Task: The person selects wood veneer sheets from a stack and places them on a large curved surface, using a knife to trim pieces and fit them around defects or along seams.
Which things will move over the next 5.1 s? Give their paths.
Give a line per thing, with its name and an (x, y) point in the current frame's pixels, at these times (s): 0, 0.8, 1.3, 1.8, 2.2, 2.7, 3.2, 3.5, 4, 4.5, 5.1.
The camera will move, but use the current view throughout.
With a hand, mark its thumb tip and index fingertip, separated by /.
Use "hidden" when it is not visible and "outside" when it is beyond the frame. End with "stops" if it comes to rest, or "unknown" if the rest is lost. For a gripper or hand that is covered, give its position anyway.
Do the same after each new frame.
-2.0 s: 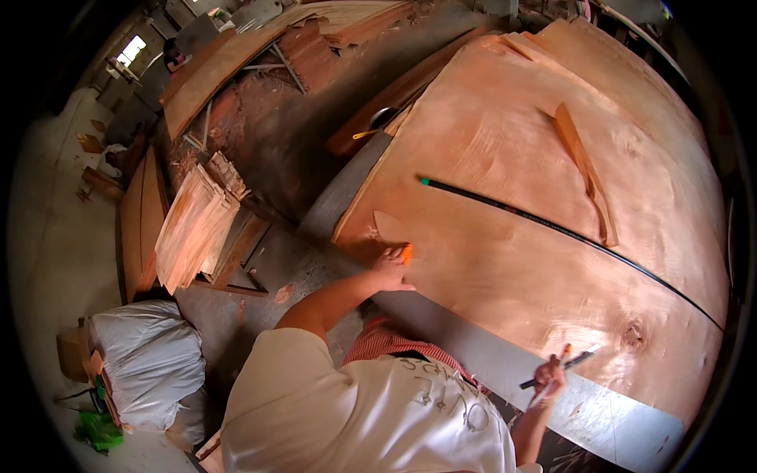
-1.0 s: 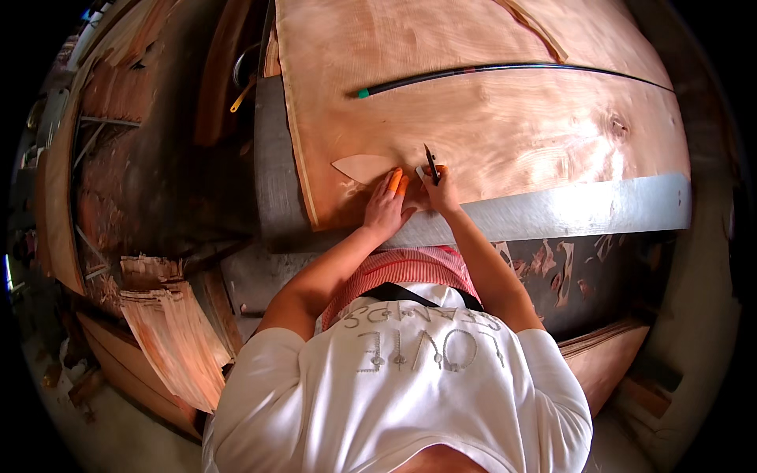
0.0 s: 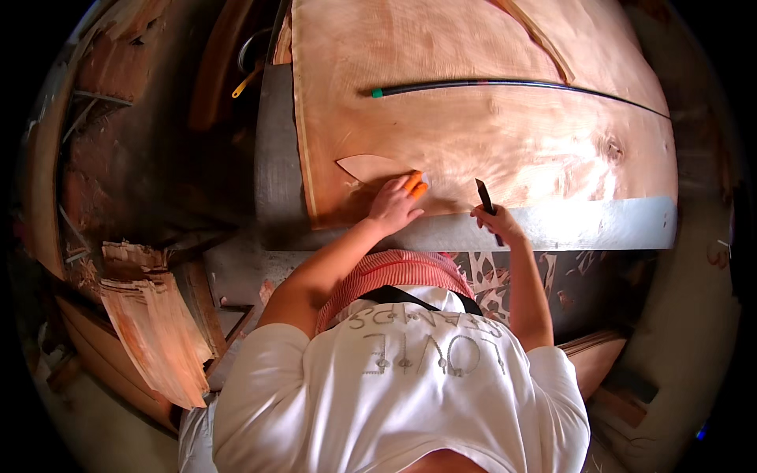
black utility knife: (487, 206) (404, 164) (401, 168) (417, 163) (404, 203) (404, 176) (355, 157) (382, 188) (431, 233) (425, 195) (533, 284)
large wood veneer sheet: (485, 106) (485, 106) (485, 106) (485, 106) (485, 106) (485, 106) (485, 106) (485, 106) (476, 107) (491, 90) (520, 123)
leaf-shaped veneer offcut: hidden hidden hidden hidden hidden hidden hidden hidden hidden (382, 173) (490, 297)
white tape strip: (479, 213) (381, 155) (379, 162) (402, 169) (389, 201) (384, 178) (349, 167) (345, 165) (346, 170) hidden hidden
left hand: (417, 212)/(422, 183) (381, 197)/(377, 169) (371, 185)/(367, 164) (369, 178)/(371, 172) (375, 212)/(381, 195) (361, 197)/(357, 175) (342, 186)/(339, 167) (347, 204)/(352, 181) (316, 204)/(314, 204) (317, 97)/(336, 100) (377, 229)/(381, 230)
right hand: (474, 211)/(473, 217) (390, 165)/(388, 167) (387, 172)/(387, 174) (409, 176)/(413, 181) (391, 205)/(395, 213) (392, 183)/(388, 179) (349, 169)/(355, 165) (376, 195)/(381, 195) (428, 238)/(424, 227) (420, 204)/(406, 184) (525, 282)/(530, 274)

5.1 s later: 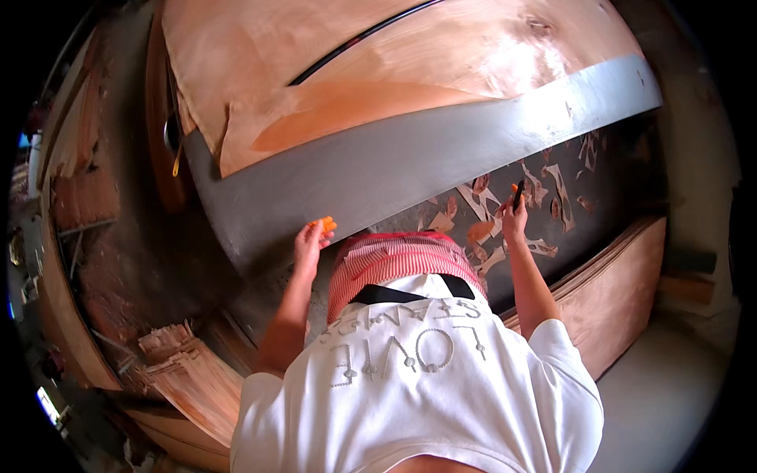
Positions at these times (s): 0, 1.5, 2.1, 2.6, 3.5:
black utility knife: (517, 199) (604, 213) (623, 148) (605, 106) (594, 91)
large wood veneer sheet: (396, 53) outside (579, 23) (571, 23) (519, 27)
left hand: (319, 221)/(327, 220) (584, 71)/(576, 51) (576, 135)/(570, 107) (537, 106)/(525, 91) (515, 109)/(494, 99)
right hand: (507, 200)/(509, 190) (604, 213)/(602, 214) (624, 149)/(620, 147) (610, 110)/(605, 105) (593, 94)/(591, 88)

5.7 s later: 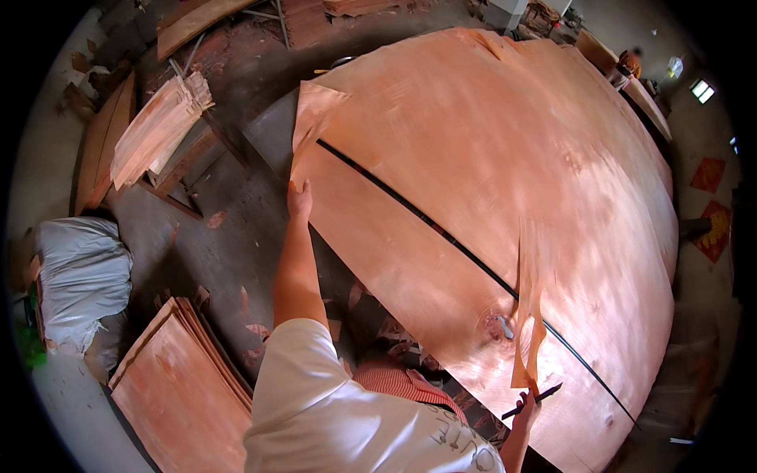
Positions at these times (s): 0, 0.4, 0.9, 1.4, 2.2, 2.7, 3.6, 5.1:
black utility knife: (532, 401) (532, 400) (530, 400) (501, 418) (464, 407) (474, 396) (527, 354) (497, 340)
large wood veneer sheet: (497, 231) (493, 219) (506, 294) stops
veneer strip with leaf-shaped cutouts: (532, 305) (529, 308) (536, 315) (522, 326) (470, 198) (466, 298) (498, 331) (484, 312)
left hand: (305, 179)/(288, 178) (289, 183)/(279, 188) (427, 255)/(420, 246) (511, 286)/(512, 298) (448, 170)/(443, 170) (451, 311)/(464, 312) (484, 298)/(490, 290) (473, 302)/(481, 286)
right hand: (530, 390)/(533, 382) (531, 391)/(533, 383) (527, 387)/(527, 380) (490, 413)/(496, 400) (459, 414)/(465, 396) (471, 399)/(471, 389) (517, 353)/(517, 357) (494, 351)/(499, 335)

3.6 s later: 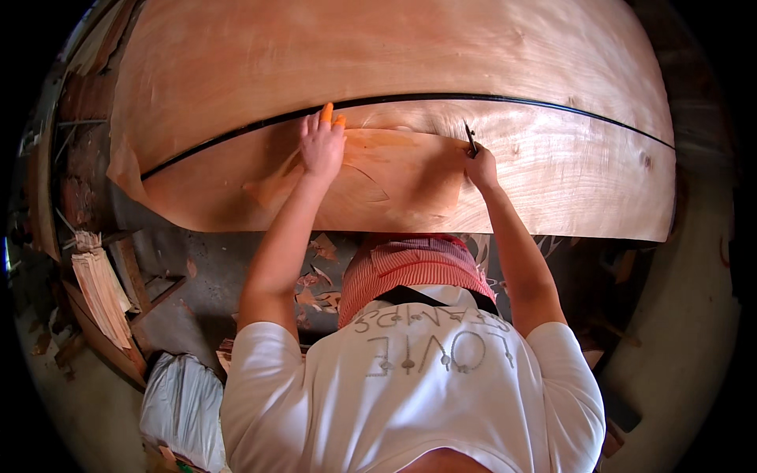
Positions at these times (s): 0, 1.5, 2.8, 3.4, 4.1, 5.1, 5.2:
black utility knife: (472, 143) (411, 159) (464, 145) (401, 130) (461, 179) (464, 164) (443, 172)
veneer strip with leaf-shaped cutouts: (367, 169) (338, 165) (344, 164) (336, 163) (348, 169) stops
left hand: (346, 136)/(344, 125) (345, 148)/(335, 128) (362, 152)/(337, 129) (364, 151)/(339, 128) (380, 158)/(382, 133) stops
right hand: (457, 152)/(465, 154) (417, 174)/(409, 152) (486, 137)/(451, 146) (433, 129)/(404, 130) (466, 189)/(469, 187) (455, 175)/(459, 170) (443, 180)/(447, 174)

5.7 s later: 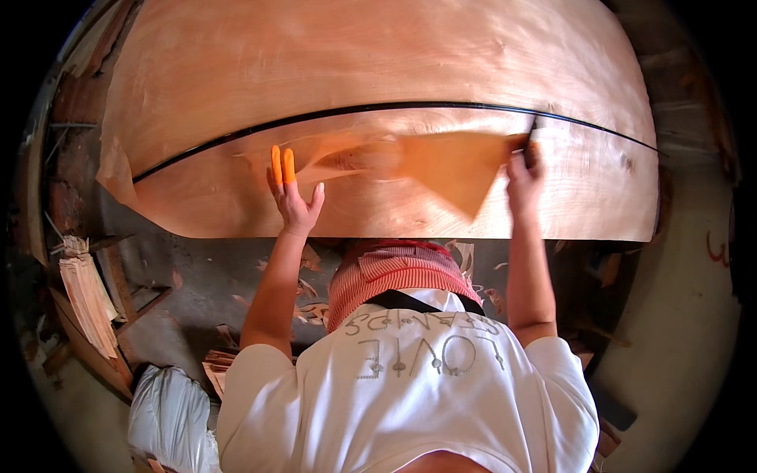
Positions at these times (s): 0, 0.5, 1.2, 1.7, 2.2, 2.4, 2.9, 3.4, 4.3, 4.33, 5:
black utility knife: (530, 142) (555, 223) (452, 158) (475, 171) (436, 148) (436, 147) (434, 147) (446, 149) hidden hidden hidden
veneer strip with leaf-shaped cutouts: (402, 163) (587, 113) stops
leaf-shaped veneer patch: (373, 158) (403, 158) (404, 149) (440, 147) (385, 157) (380, 158) (380, 158) (384, 160) stops
left hand: (325, 182)/(291, 153) (382, 181)/(374, 151) (378, 179)/(359, 145) (355, 204)/(349, 200) (342, 189)/(327, 164) (359, 184)/(344, 155) stops
right hand: (513, 154)/(515, 146) (558, 205)/(551, 208) (439, 166)/(439, 165) (462, 167)/(461, 168) (427, 159)/(430, 158) (427, 159)/(429, 159) (425, 160)/(428, 159) (440, 157)/(444, 158) unknown

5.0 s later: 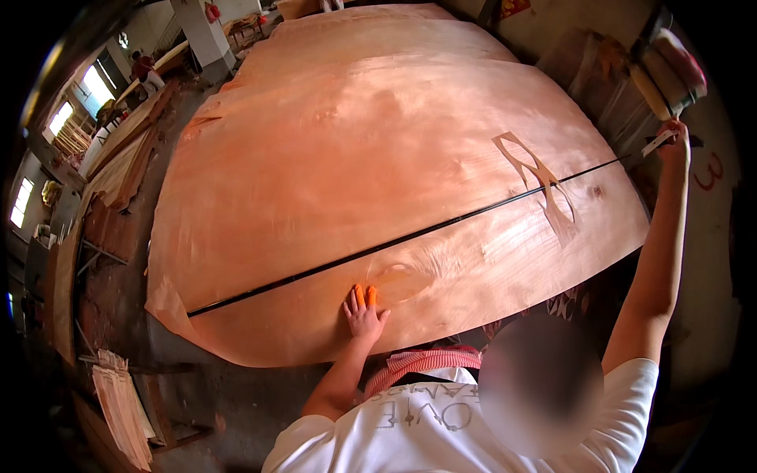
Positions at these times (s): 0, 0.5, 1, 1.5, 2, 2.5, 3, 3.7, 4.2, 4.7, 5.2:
black utility knife: (679, 141) (686, 171) (560, 246) (477, 300) (431, 276) (449, 287) (406, 269) (426, 284) (417, 296) (379, 279) (425, 305)
white tape strip: (656, 143) (663, 175) (547, 237) (463, 302) (427, 280) (441, 286) (394, 273) (413, 291) (411, 302) (369, 288) (368, 289)
left hand: (383, 313)/(367, 291) (385, 314)/(369, 291) (390, 310)/(375, 289) (427, 311)/(422, 286) (428, 308)/(424, 284) (427, 311)/(423, 292) (399, 304)/(389, 285) (391, 292)/(389, 287) (412, 325)/(409, 304) (368, 310)/(358, 292) (392, 336)/(388, 311)
right hand: (673, 118)/(669, 113) (682, 149)/(677, 146) (552, 245)/(546, 237) (465, 305)/(463, 308) (432, 286)/(434, 280) (452, 296)/(456, 296) (403, 280)/(403, 282) (420, 294)/(425, 300) (423, 307)/(426, 308) (375, 292)/(377, 287) (421, 314)/(423, 315)

